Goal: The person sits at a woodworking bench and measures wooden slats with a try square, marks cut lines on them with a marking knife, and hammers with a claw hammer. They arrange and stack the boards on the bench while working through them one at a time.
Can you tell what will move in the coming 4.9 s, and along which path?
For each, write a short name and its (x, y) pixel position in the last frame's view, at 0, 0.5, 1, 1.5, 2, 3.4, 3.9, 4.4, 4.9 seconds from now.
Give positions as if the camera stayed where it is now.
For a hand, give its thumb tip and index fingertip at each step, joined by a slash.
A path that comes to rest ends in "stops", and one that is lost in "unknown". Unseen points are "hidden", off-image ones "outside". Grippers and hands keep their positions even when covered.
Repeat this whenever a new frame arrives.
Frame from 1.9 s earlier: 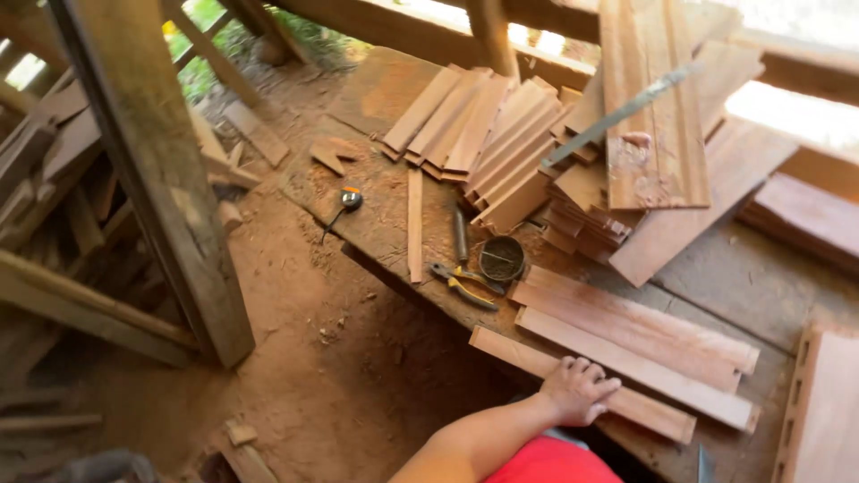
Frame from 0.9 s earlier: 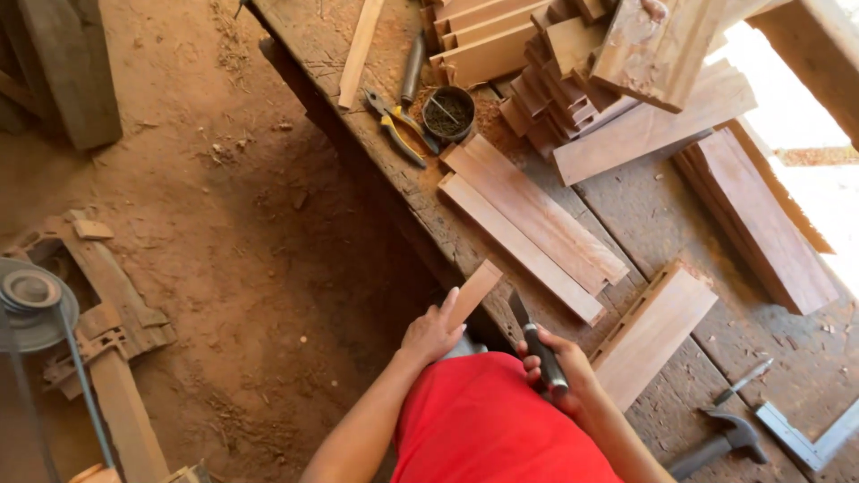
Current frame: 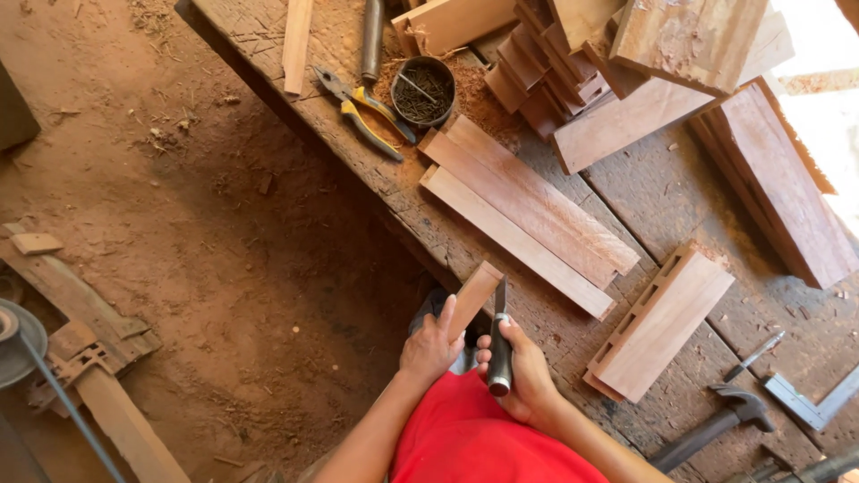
narrow wooden slat with tenons: (451, 322) (452, 328) (394, 339) (396, 344) (401, 350) (414, 330) (477, 338) (524, 327) (527, 322)
black-handled chisel knife: (499, 338) (519, 320) (587, 368) (553, 370) (538, 384) (595, 380) (755, 409) (762, 420) (762, 420)
left hand: (459, 334)/(448, 294) (458, 336)/(452, 296) (435, 341)/(457, 307) (427, 353)/(448, 323) (435, 359)/(452, 338) (447, 347)/(456, 311) (510, 365)/(533, 336) (553, 361)/(584, 346) (557, 359)/(587, 344)
right hand: (505, 323)/(499, 311) (517, 305)/(514, 311) (601, 381)/(577, 341) (561, 372)/(558, 346) (583, 351)/(546, 356) (620, 398)/(610, 380) (700, 422)/(713, 419) (638, 384)/(699, 394) (638, 379)/(693, 386)

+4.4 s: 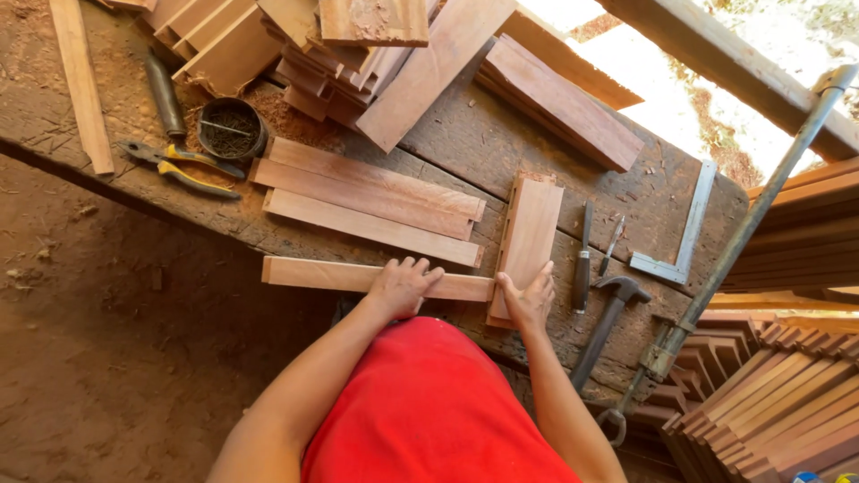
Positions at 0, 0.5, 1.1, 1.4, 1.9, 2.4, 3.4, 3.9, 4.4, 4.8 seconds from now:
narrow wooden slat with tenons: (378, 279) (383, 274) (385, 280) (390, 286) (390, 286) (390, 286) (388, 280) (375, 271) (386, 259) (387, 254)
left hand: (417, 297)/(437, 271) (423, 294)/(443, 268) (426, 296)/(444, 272) (407, 262)/(414, 235) (409, 262)/(425, 246) (409, 254)/(410, 224) (410, 303)/(427, 276) (398, 294)/(412, 271) (414, 271)/(412, 259) (410, 270)/(406, 244)

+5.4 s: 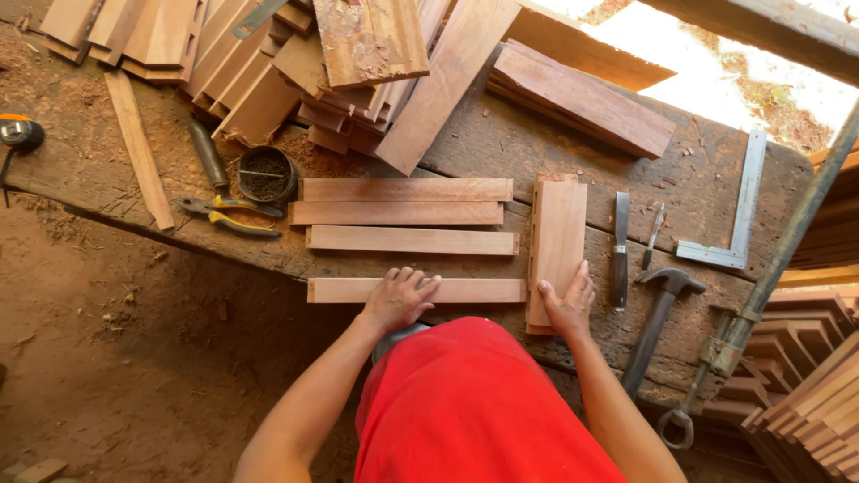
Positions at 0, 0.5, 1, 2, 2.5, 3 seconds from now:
left hand: (432, 305)/(437, 277) (435, 319)/(441, 293) (438, 308)/(445, 283) (448, 261)/(449, 236) (441, 271)/(446, 242) (454, 270)/(464, 246)

